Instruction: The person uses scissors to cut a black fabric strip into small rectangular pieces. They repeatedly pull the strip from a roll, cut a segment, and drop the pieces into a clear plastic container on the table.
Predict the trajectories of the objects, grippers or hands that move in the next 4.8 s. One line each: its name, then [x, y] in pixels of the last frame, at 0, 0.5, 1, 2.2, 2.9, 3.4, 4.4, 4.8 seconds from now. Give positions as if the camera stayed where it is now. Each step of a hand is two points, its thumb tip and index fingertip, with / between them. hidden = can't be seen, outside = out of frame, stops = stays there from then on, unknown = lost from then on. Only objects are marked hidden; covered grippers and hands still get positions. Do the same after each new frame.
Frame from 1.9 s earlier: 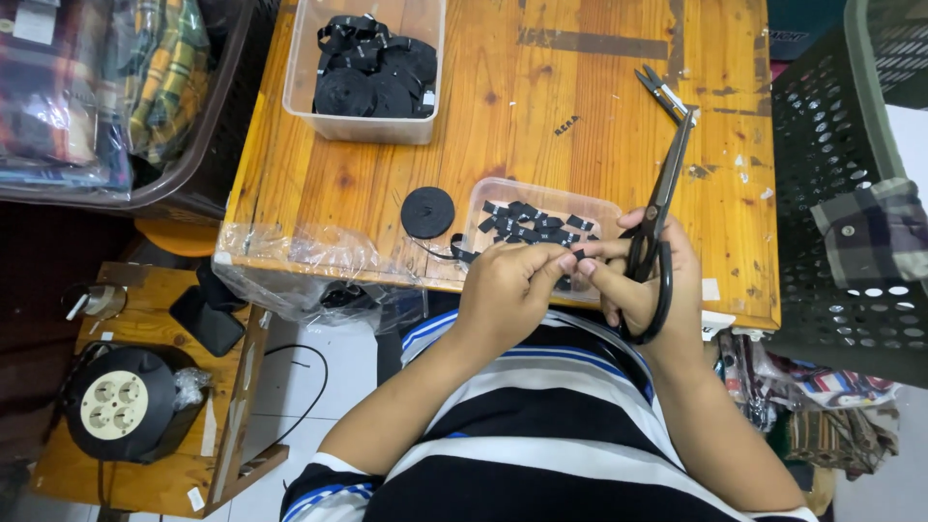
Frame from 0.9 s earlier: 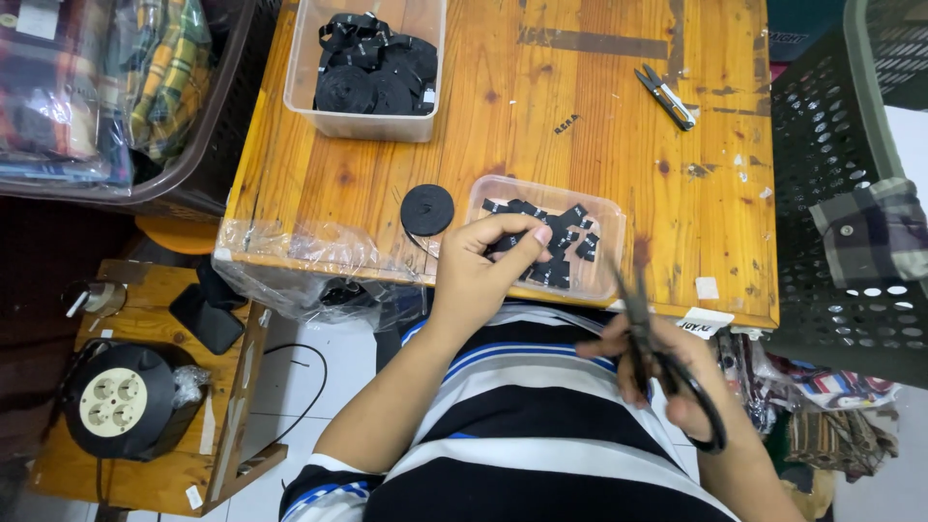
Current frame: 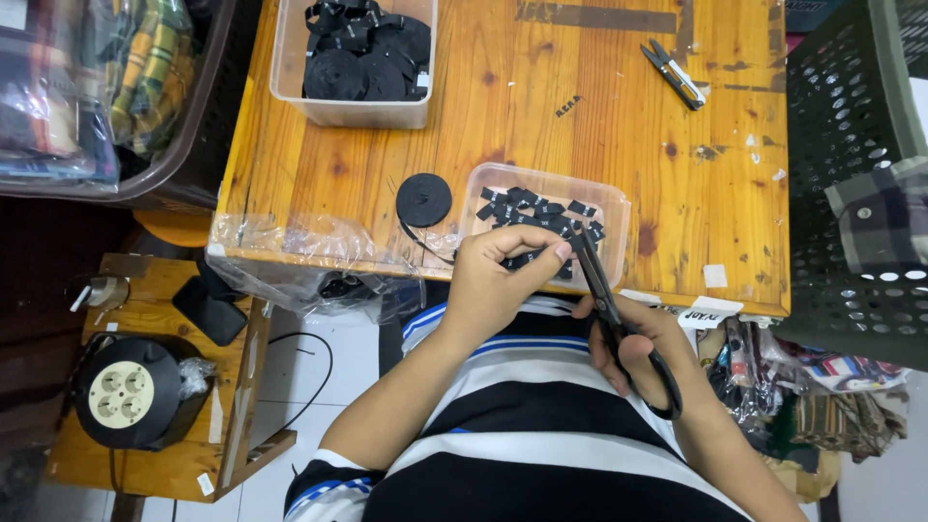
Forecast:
large black scissors: [609, 316] [607, 313] [606, 313] [644, 217] [650, 172] [601, 320] [588, 289] [589, 289]
black fabric strip with roll: [557, 246] [556, 249] [558, 249] [572, 251] [533, 220] [531, 216] [550, 225] [548, 226]
left hand: [567, 247]/[571, 241] [568, 249]/[573, 243] [567, 246]/[574, 240] [575, 258]/[577, 261] [520, 222]/[523, 221] [523, 222]/[527, 222] [555, 229]/[554, 225] [556, 231]/[554, 227]
right hand: [638, 347]/[574, 317] [640, 345]/[572, 316] [629, 338]/[573, 319] [586, 248]/[612, 211] [594, 205]/[621, 168] [597, 338]/[571, 318] [584, 301]/[562, 299] [586, 300]/[565, 300]

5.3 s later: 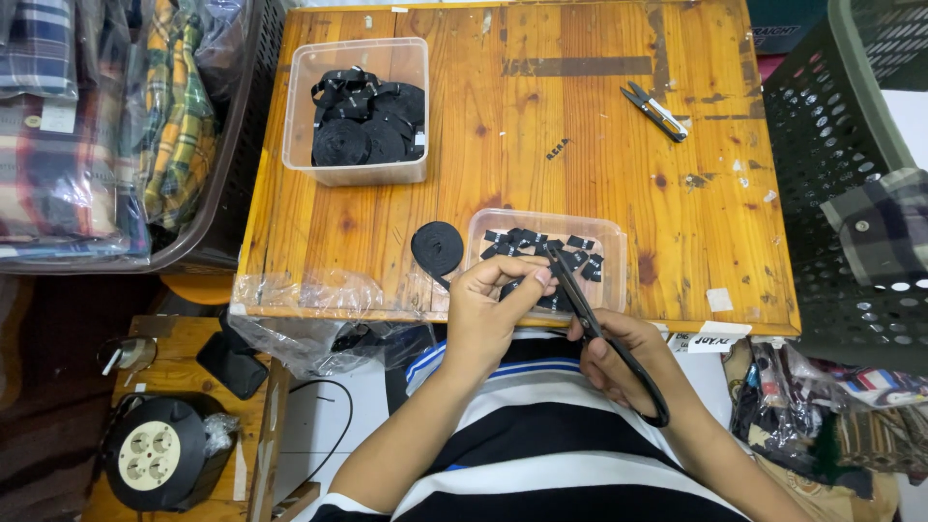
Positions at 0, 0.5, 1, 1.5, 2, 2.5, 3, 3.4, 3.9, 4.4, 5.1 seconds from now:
large black scissors: [590, 326] [590, 326] [622, 331] [643, 263] [668, 262] [622, 359] [611, 348] [609, 347] stops
black fabric strip with roll: [542, 270] [541, 269] [547, 271] [569, 294] [574, 296] [546, 269] [564, 284] [557, 284] [554, 283] stops
left hand: [552, 275]/[551, 271] [548, 272]/[549, 268] [546, 276]/[547, 274] [571, 296]/[571, 297] [561, 297]/[564, 294] [539, 275]/[550, 269] [562, 288]/[566, 277] [556, 289]/[563, 282] stops
right hand: [589, 335]/[570, 339] [584, 340]/[569, 340] [628, 362]/[594, 331] [578, 301]/[616, 259] [610, 298]/[642, 260] [617, 391]/[589, 358] [612, 369]/[580, 347] [616, 364]/[575, 345] [613, 361]/[575, 348] stops

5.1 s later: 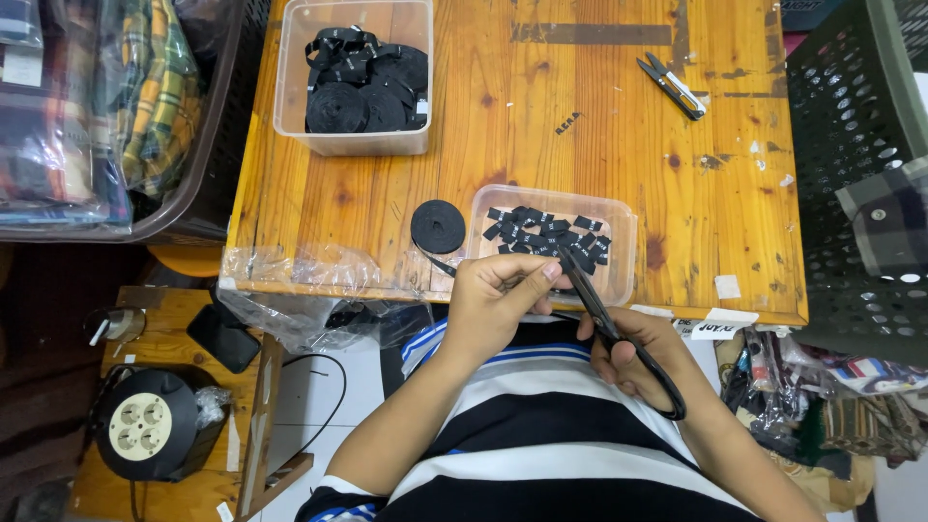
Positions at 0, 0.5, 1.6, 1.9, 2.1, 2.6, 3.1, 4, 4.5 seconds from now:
large black scissors: [608, 329] [604, 329] [648, 237] [684, 220] [683, 228] [633, 355] [622, 346] [604, 333] [603, 331]
black fabric strip with roll: [555, 265] [555, 266] [573, 265] [577, 266] [576, 269] [554, 253] [562, 260] [553, 269] [553, 269]
left hand: [558, 269]/[565, 265] [557, 266]/[564, 262] [585, 268]/[590, 268] [574, 276]/[576, 269] [571, 277]/[574, 269] [548, 262]/[558, 256] [555, 272]/[559, 261] stops
right hand: [617, 348]/[576, 337] [612, 352]/[577, 340] [582, 268]/[615, 222] [607, 250]/[645, 205] [614, 265]/[649, 217] [635, 414]/[593, 342] [623, 386]/[582, 335] [606, 358]/[572, 332] [601, 355]/[576, 338]

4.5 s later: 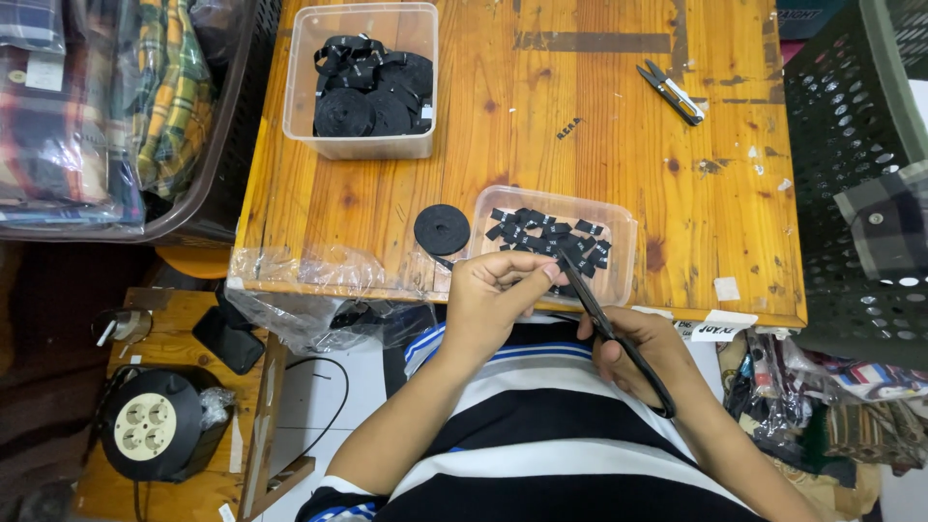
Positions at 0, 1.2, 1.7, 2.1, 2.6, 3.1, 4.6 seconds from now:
large black scissors: [605, 329] [716, 262] [709, 268] [647, 343] [615, 336] [609, 333] [660, 291]
black fabric strip with roll: [555, 267] [587, 297] [590, 299] [557, 271] [567, 274] [565, 277] [570, 300]
left hand: [557, 272]/[559, 260] [581, 306]/[581, 307] [578, 303]/[584, 301] [554, 278]/[553, 263] [568, 279]/[565, 267] [571, 282]/[568, 270] [577, 299]/[578, 288]
right hand: [603, 351]/[578, 337] [639, 285]/[678, 256] [650, 296]/[673, 262] [648, 368]/[606, 326] [636, 385]/[576, 326] [619, 374]/[570, 328] [618, 317]/[624, 280]

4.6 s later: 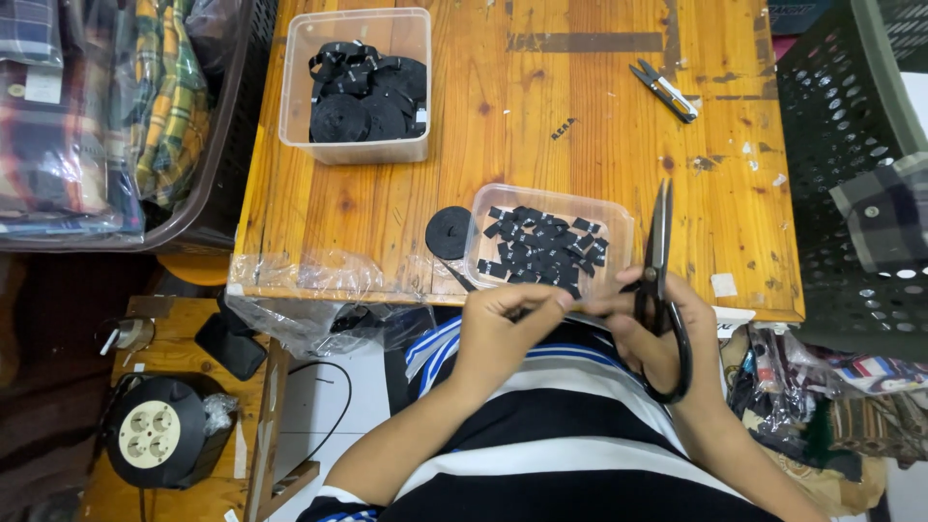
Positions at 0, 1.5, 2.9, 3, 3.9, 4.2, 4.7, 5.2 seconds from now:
large black scissors: [655, 290] [651, 331] [604, 337] [604, 336] [597, 332] [598, 332] [668, 295] [702, 285]
black fabric strip with roll: [567, 302] [548, 269] [554, 279] [555, 279] [548, 278] [547, 274] [565, 304] [595, 321]
left hand: [573, 300]/[574, 289] [547, 274]/[549, 269] [552, 285]/[547, 282] [552, 285]/[548, 282] [549, 282]/[544, 279] [549, 280]/[545, 276] [575, 304]/[570, 295] [595, 327]/[592, 320]
right hand: [615, 317]/[621, 280] [667, 385]/[616, 315] [624, 372]/[570, 341] [624, 370]/[571, 342] [601, 361]/[572, 349] [600, 359]/[575, 350] [631, 325]/[631, 290] [621, 317]/[664, 277]

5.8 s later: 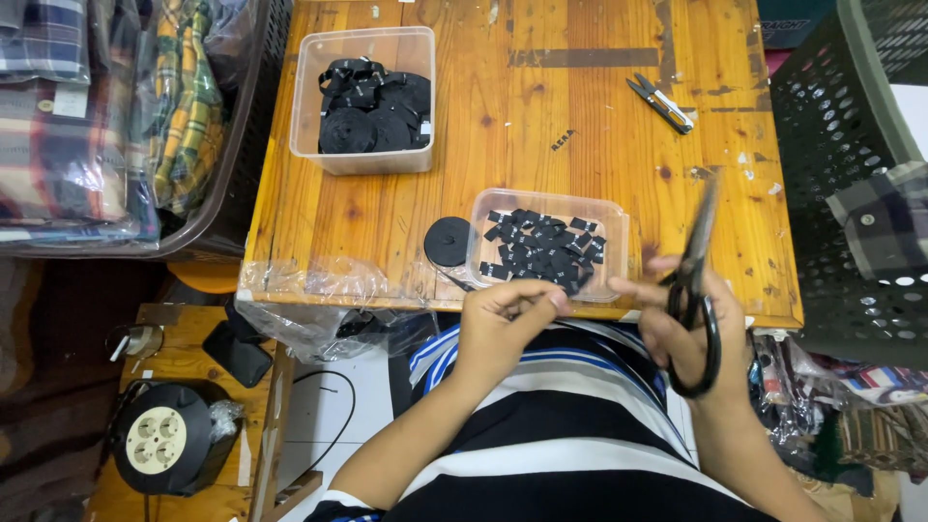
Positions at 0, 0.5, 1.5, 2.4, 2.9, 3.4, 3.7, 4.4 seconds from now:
large black scissors: [689, 290] [646, 366] [605, 335] [601, 330] [606, 327] [667, 305] [709, 293] [694, 303]
black fabric strip with roll: [566, 287] [554, 281] [554, 282] [553, 281] [551, 278] [589, 325] [598, 324] [562, 287]
left hand: [560, 299]/[568, 293] [541, 287]/[536, 289] [550, 289]/[545, 288] [550, 286]/[546, 283] [544, 285]/[542, 282] [595, 333]/[590, 320] [595, 334]/[589, 323] [558, 299]/[561, 283]
right hand: [641, 309]/[652, 278] [647, 410]/[603, 355] [611, 363]/[569, 329] [604, 346]/[571, 336] [610, 348]/[580, 334] [598, 329]/[629, 290] [634, 320]/[672, 285] [669, 337]/[651, 296]

